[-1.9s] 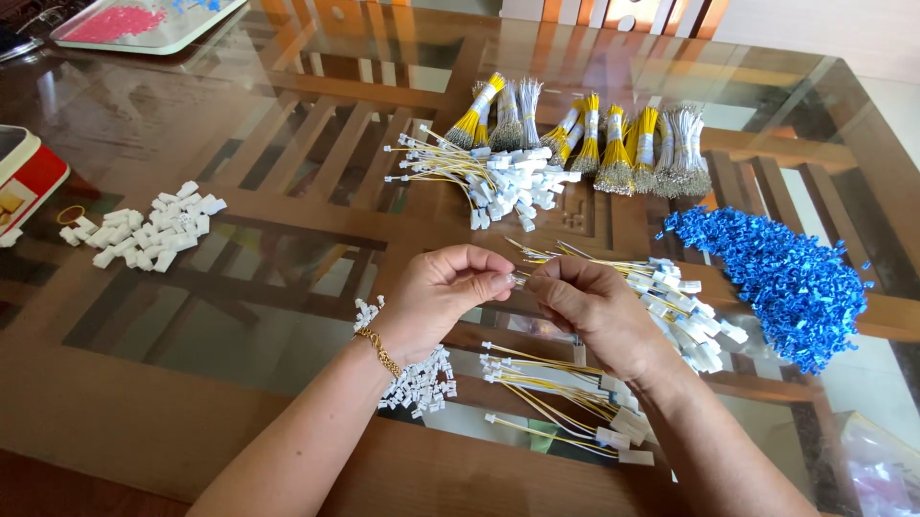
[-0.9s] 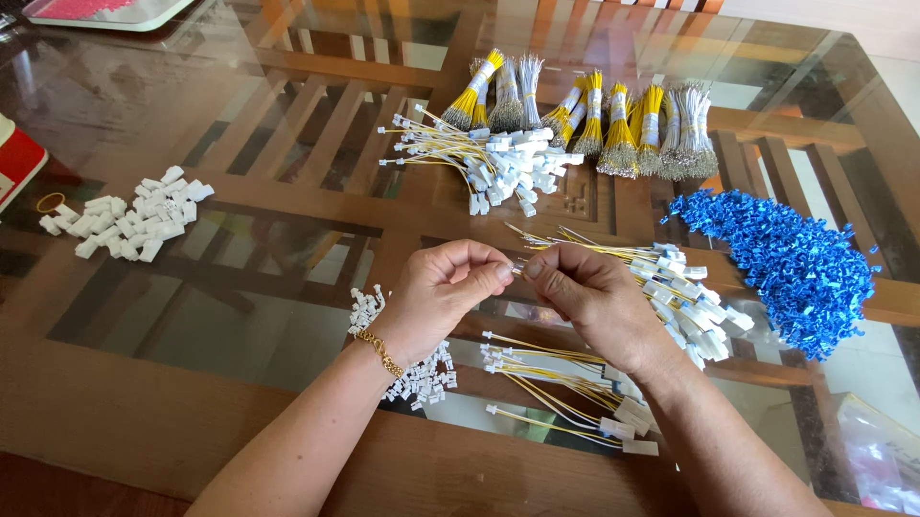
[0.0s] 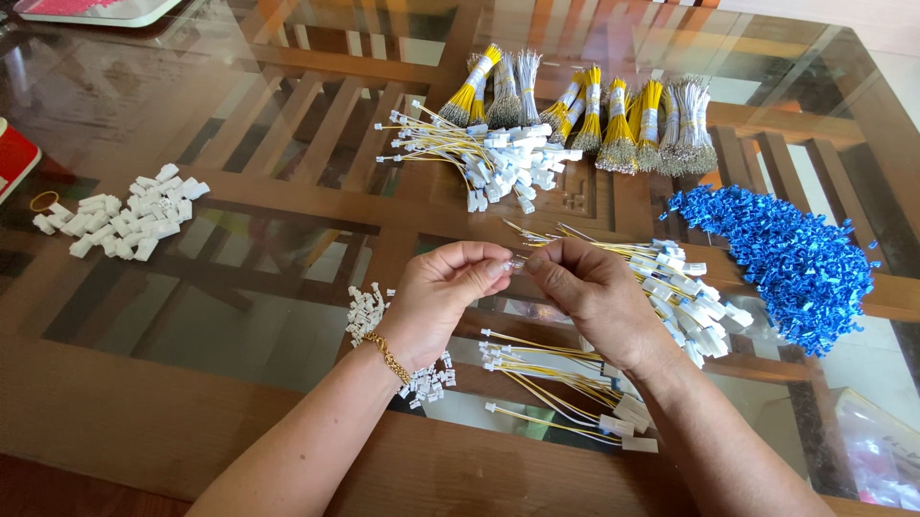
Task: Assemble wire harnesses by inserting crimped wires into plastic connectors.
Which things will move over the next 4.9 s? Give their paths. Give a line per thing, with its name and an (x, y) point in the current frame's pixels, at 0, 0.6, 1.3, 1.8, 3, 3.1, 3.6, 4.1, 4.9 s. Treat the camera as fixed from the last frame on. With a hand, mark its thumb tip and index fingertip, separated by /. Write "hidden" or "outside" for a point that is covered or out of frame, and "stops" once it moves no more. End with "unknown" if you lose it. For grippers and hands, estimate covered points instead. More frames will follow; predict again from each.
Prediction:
small white connector: (513, 264) (513, 263) (510, 263) (511, 262) (511, 262) (511, 263) (498, 260) (495, 251) (509, 261)
left hand: (501, 263)/(507, 253) (499, 262)/(507, 251) (501, 260)/(509, 249) (502, 264)/(508, 253) (503, 262)/(512, 254) (503, 264)/(511, 257) (493, 254)/(497, 247) (485, 246)/(489, 240) (500, 255)/(504, 246)
right hand: (530, 267)/(528, 280) (533, 272)/(534, 280) (535, 280)/(530, 288) (529, 271)/(526, 279) (524, 272)/(522, 283) (525, 273)/(522, 283) (531, 273)/(530, 265) (554, 255)/(554, 251) (529, 272)/(538, 268)

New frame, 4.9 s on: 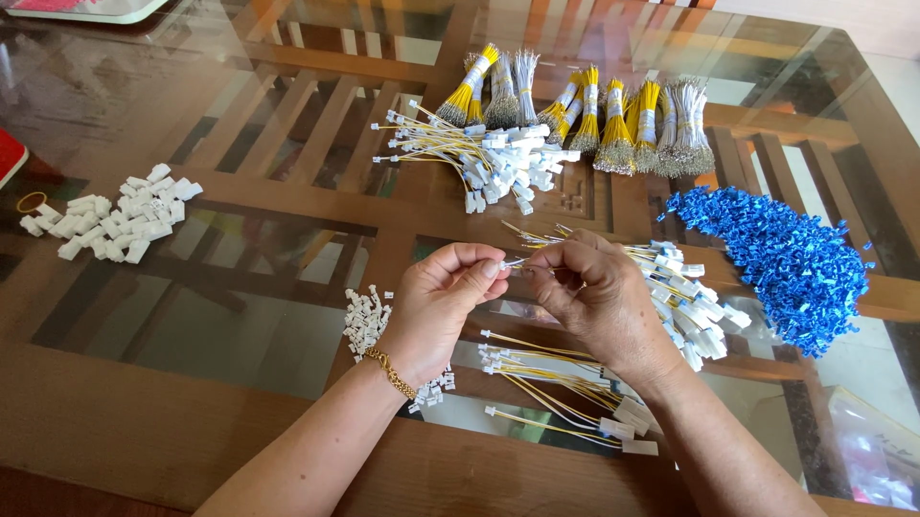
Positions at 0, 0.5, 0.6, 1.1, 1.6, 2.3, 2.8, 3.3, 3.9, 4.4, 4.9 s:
yellow and white wire pair with plug: (520, 263) (522, 265) (522, 265) (569, 345) (553, 351) stops
yellow and white wire pair with plug: hidden hidden hidden hidden (633, 250) (613, 293) (557, 265) (522, 253) stops
small white connector: (503, 266) (508, 269) (508, 269) (498, 332) (484, 332) stops
left hand: (495, 261)/(499, 253) (501, 271)/(507, 261) (502, 272)/(509, 261) (501, 337)/(506, 341) (518, 316)/(524, 310) (598, 305)/(588, 311) (522, 270)/(527, 271) (509, 262)/(514, 254) (509, 254)/(510, 248) (508, 260)/(508, 258) (505, 256)/(515, 252)
right hand: (524, 279)/(533, 275) (517, 281)/(524, 280) (516, 280)/(523, 279) (672, 244)/(669, 239) (646, 260)/(653, 258) (637, 305)/(640, 262) (584, 298)/(589, 250) (531, 254)/(528, 261) (531, 259)/(530, 274) (522, 273)/(521, 269) (537, 263)/(536, 270)

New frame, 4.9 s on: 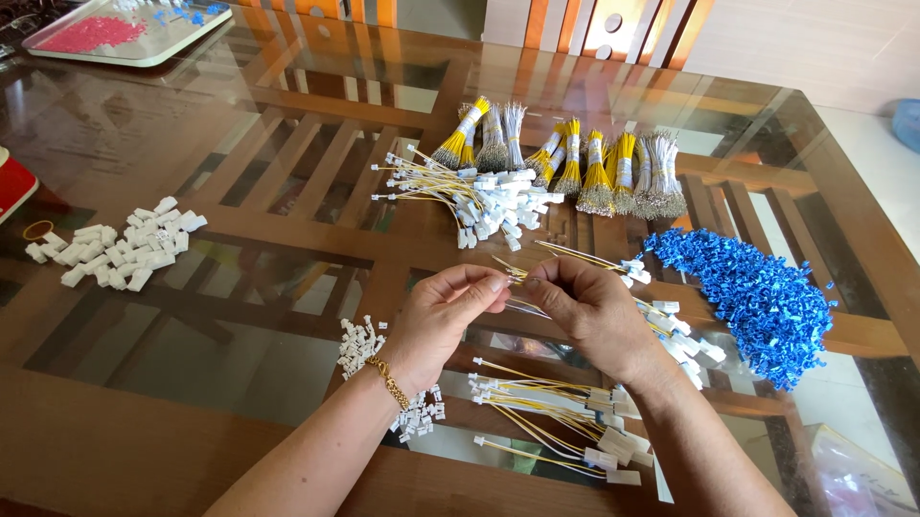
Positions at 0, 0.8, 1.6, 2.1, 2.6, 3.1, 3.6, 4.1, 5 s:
small white connector: hidden hidden (481, 278) (508, 285) (503, 284) (503, 285) (508, 296) stops
left hand: (499, 283)/(508, 279) (373, 323)/(375, 318) (478, 276)/(487, 261) (500, 279)/(510, 266) (491, 281)/(503, 269) (491, 282)/(503, 271) (499, 290)/(509, 281) (498, 289)/(508, 277) (502, 295)/(510, 285)

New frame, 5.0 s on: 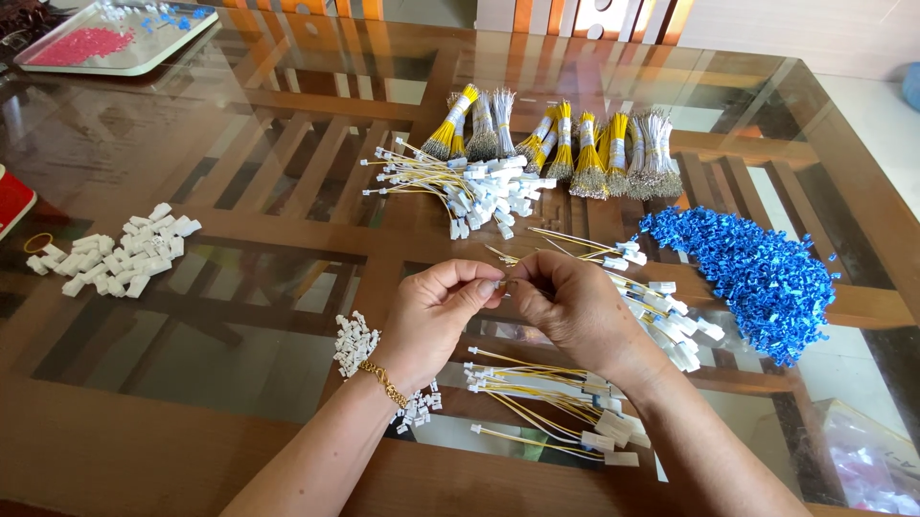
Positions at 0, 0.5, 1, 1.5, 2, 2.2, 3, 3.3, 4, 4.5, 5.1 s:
yellow and white wire pair with plug: (509, 281) (510, 290) (546, 345) (539, 348) (539, 348) (539, 348) hidden hidden hidden hidden hidden
yellow and white wire pair with plug: hidden hidden hidden (589, 255) (546, 310) (537, 312) (513, 303) (512, 309) (494, 292) stops
small white connector: (497, 284) (503, 292) (489, 334) (488, 333) (486, 332) (485, 332) hidden hidden hidden hidden hidden
left hand: (489, 283)/(497, 274) (496, 293)/(502, 281) (478, 357)/(484, 352) (541, 288)/(538, 235) (474, 324)/(478, 322) (467, 315)/(475, 322) (486, 304)/(500, 299) (492, 307)/(501, 300) (479, 294)/(491, 294) (484, 294)/(494, 295) (420, 301)/(424, 301)
right hand: (512, 295)/(508, 296) (514, 306)/(513, 302) (639, 249)/(639, 240) (617, 263)/(619, 243) (622, 319)/(621, 297) (603, 324)/(608, 288) (532, 318)/(529, 321) (529, 321)/(525, 326) (500, 301)/(501, 305) (498, 302)/(498, 315) (500, 314)/(503, 319)

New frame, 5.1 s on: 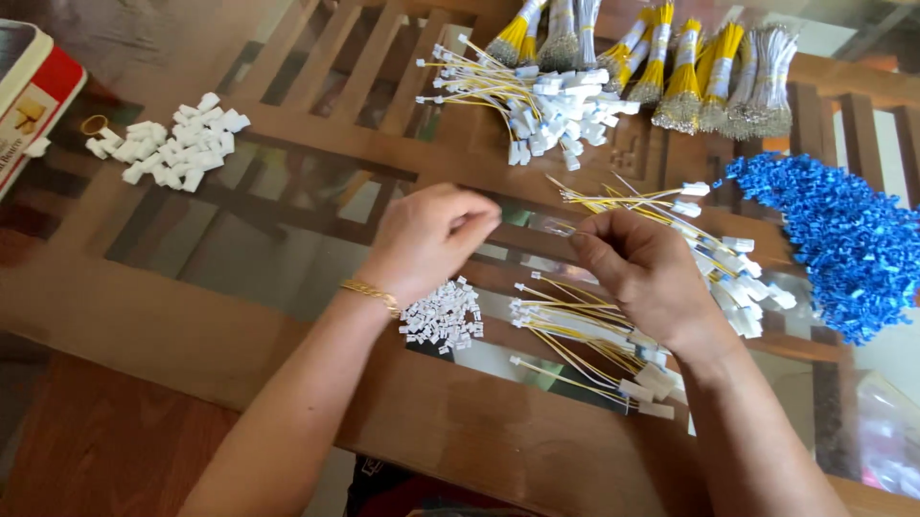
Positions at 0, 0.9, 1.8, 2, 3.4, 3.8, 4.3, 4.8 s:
small white connector: hidden (544, 239) (558, 231) (560, 232) (565, 233) (566, 230) (565, 237) (566, 238)
left hand: (491, 221)/(493, 221) (536, 245)/(543, 223) (546, 227)/(562, 217) (545, 226)/(562, 220) (554, 232)/(567, 221) (557, 229)/(568, 222) (560, 238)/(568, 220) (562, 239)/(569, 227)
right hand: (574, 247)/(574, 252) (570, 253)/(567, 261) (582, 250)/(580, 254) (583, 250)/(581, 256) (587, 247)/(577, 256) (587, 245)/(575, 251) (593, 250)/(585, 257) (586, 254)/(586, 256)

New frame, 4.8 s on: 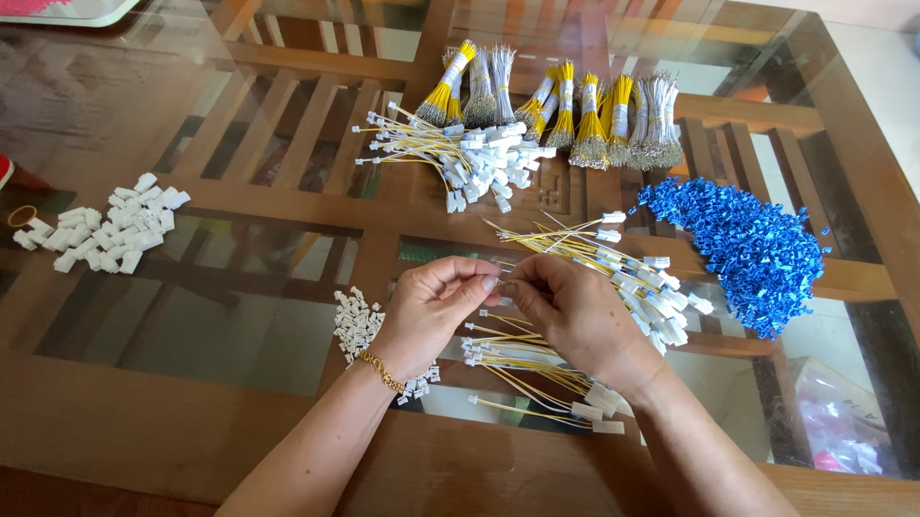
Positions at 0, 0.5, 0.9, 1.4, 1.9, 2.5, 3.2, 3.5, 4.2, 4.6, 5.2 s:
yellow and white wire pair with plug: (506, 281) (513, 278) (514, 285) (509, 285) (508, 281) (510, 287) (514, 291) (514, 289) (509, 294) (508, 296) (547, 327)
small white connector: (496, 281) (476, 273) (504, 287) (499, 288) (489, 279) (496, 285) (504, 294) (504, 291) (499, 296) (500, 298) (497, 319)
left hand: (491, 283)/(497, 271) (472, 268)/(479, 255) (497, 285)/(504, 279) (501, 290)/(505, 284) (481, 275)/(490, 263) (487, 283)/(499, 267) (495, 293)/(507, 280) (496, 292)/(509, 278) (494, 291)/(504, 280) (492, 303)/(502, 293) (492, 315)/(499, 297)
right hand: (514, 295)/(515, 296) (525, 288)/(521, 296) (517, 294)/(517, 298) (515, 293)/(517, 298) (523, 296)/(522, 297) (520, 304)/(524, 302) (524, 308)/(528, 307) (525, 305)/(526, 306) (513, 304)/(509, 306) (520, 307)/(513, 306) (608, 216)/(597, 203)

